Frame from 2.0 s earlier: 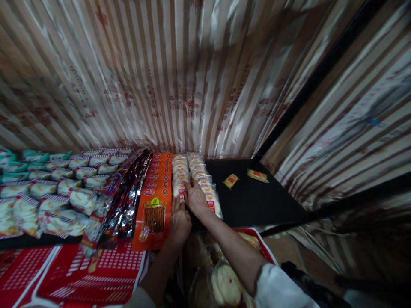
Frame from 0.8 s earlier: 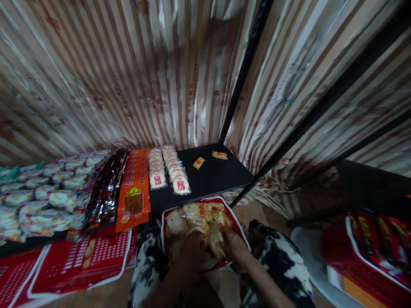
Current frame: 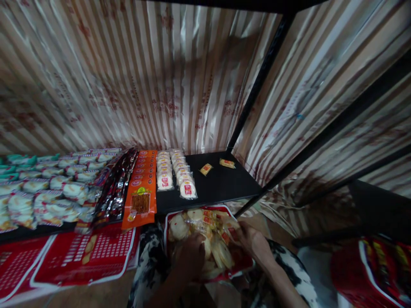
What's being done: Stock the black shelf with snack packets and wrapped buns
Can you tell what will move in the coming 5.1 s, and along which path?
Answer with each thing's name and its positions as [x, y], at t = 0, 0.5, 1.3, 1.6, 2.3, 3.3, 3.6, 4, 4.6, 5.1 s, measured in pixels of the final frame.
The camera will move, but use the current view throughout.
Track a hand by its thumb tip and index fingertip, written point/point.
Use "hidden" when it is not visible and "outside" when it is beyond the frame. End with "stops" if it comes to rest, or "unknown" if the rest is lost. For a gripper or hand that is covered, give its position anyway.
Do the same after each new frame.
wrapped round white cake with red label: hidden [192, 220] [166, 194] [166, 188] stops
left hand: [201, 245]/[207, 241] [184, 218]/[182, 214] [159, 192]/[158, 186] [159, 188]/[160, 184] [163, 192]/[166, 188] [208, 248]/[209, 240] [198, 237]/[199, 225] [198, 225]/[195, 214] [198, 226]/[200, 219] [186, 216]/[186, 212]
right hand: [238, 228]/[236, 228] [194, 210]/[191, 205] [173, 192]/[173, 184] [169, 192]/[167, 186] [167, 194]/[165, 187] [222, 245]/[220, 242] [212, 232]/[209, 227] [206, 219]/[200, 213] [210, 222]/[204, 220] [196, 223]/[194, 222]

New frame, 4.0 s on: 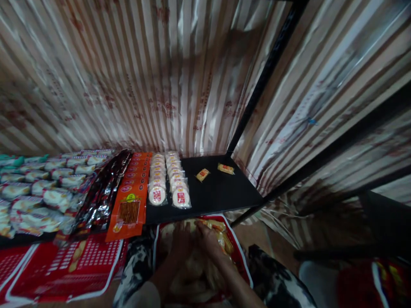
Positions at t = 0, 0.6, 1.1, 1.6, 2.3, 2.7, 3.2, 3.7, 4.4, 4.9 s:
wrapped round white cake with red label: hidden hidden [183, 238] [165, 228] [160, 204] [160, 203] [160, 199] stops
left hand: [192, 237]/[190, 224] [192, 239]/[194, 231] [177, 230]/[177, 225] [159, 223]/[160, 224] [151, 202]/[151, 201] [152, 204]/[149, 196] [154, 207]/[156, 199] [155, 202]/[156, 195] [156, 210]/[159, 199] [185, 268]/[188, 255]
right hand: [201, 231]/[195, 224] [205, 236]/[199, 233] [188, 239]/[187, 236] [169, 225]/[168, 223] [162, 210]/[162, 200] [160, 212]/[159, 201] [160, 215]/[157, 201] [160, 209]/[157, 198] [172, 221]/[165, 215] [209, 260]/[204, 256]

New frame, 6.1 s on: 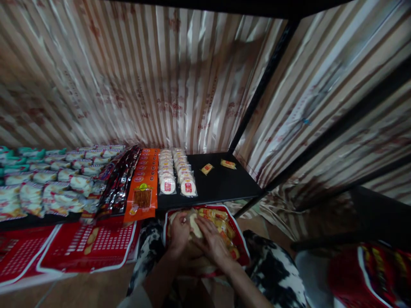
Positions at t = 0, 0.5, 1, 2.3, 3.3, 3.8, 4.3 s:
wrapped round white cake with red label: [195, 225] [184, 211] [173, 205] [168, 190] stops
left hand: [187, 223]/[188, 214] [175, 209]/[171, 204] [170, 205]/[167, 201] [165, 195]/[165, 188] [169, 203]/[171, 194] [199, 265]/[203, 255] [197, 259]/[201, 258]
right hand: [196, 237]/[194, 220] [188, 209]/[184, 206] [179, 203]/[180, 198] [170, 200]/[168, 190] [185, 209]/[178, 202] [211, 249]/[206, 246] [209, 248]/[204, 252]

